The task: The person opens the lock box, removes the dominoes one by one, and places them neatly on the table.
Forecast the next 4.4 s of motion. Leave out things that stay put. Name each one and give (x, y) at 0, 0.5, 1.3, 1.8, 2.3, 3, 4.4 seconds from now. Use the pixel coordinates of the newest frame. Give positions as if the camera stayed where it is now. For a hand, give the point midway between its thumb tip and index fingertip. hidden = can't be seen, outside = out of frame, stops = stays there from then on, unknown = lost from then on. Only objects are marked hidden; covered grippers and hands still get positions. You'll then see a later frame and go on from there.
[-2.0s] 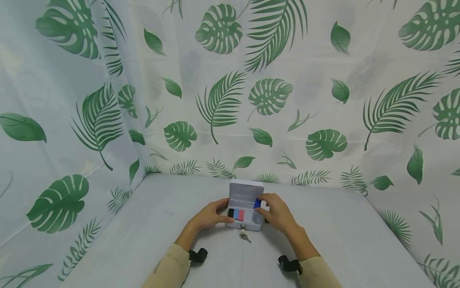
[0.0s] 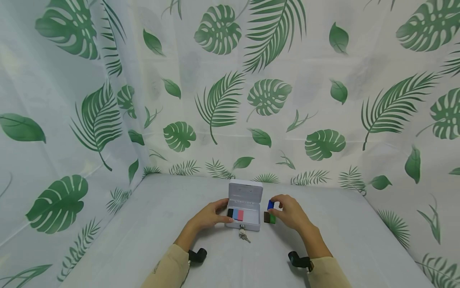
dark blue domino: (271, 206) (272, 206) (275, 208) (276, 209) (278, 212) (278, 215) (278, 216)
right hand: (276, 206) (278, 207) (280, 208) (282, 209) (284, 213) (284, 217) (284, 218)

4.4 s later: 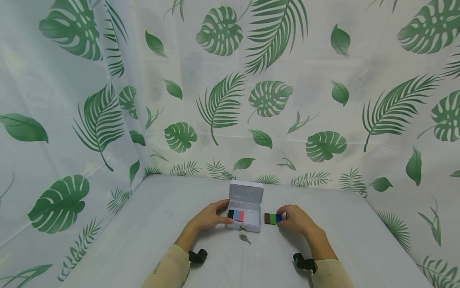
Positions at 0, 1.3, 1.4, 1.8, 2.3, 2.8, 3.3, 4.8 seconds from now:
right hand: (285, 219) (285, 220) (285, 220) (285, 220) (283, 217) (279, 212) (278, 212) (265, 210)

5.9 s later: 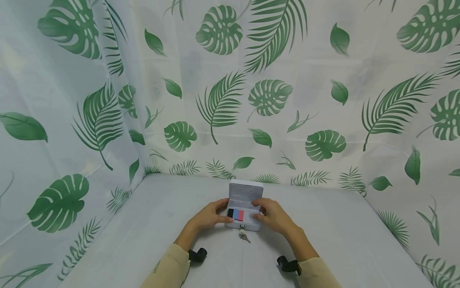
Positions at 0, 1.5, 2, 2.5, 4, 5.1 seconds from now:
right hand: (260, 210) (252, 210) (252, 211) (251, 211) (249, 210) (248, 217)

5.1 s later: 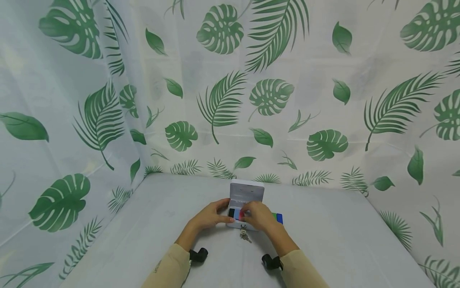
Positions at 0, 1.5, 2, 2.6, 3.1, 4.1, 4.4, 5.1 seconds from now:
right hand: (249, 217) (250, 217) (249, 217) (249, 217) (250, 217) (250, 212) (250, 212) (253, 208)

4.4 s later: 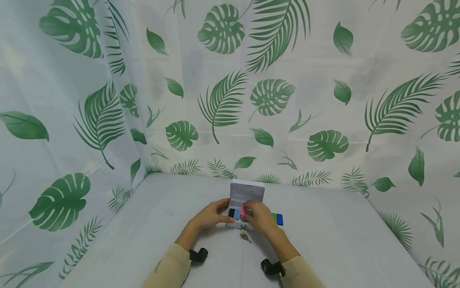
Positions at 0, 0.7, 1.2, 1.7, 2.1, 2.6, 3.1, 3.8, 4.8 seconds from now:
pink domino: (243, 210) (244, 208) (247, 208) (249, 207) (252, 206) (256, 205) (258, 204) (264, 204) (270, 203)
right hand: (250, 212) (253, 208) (254, 208) (257, 207) (260, 206) (263, 205) (265, 204) (271, 205) (277, 203)

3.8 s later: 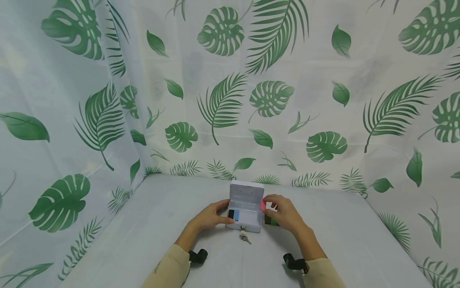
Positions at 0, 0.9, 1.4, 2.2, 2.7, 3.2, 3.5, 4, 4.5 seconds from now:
pink domino: (263, 205) (269, 204) (272, 204) (277, 205) (279, 207) (280, 209) (280, 209) (282, 214) (285, 217)
right hand: (270, 206) (276, 204) (279, 205) (284, 206) (285, 207) (287, 208) (288, 210) (288, 214) (291, 217)

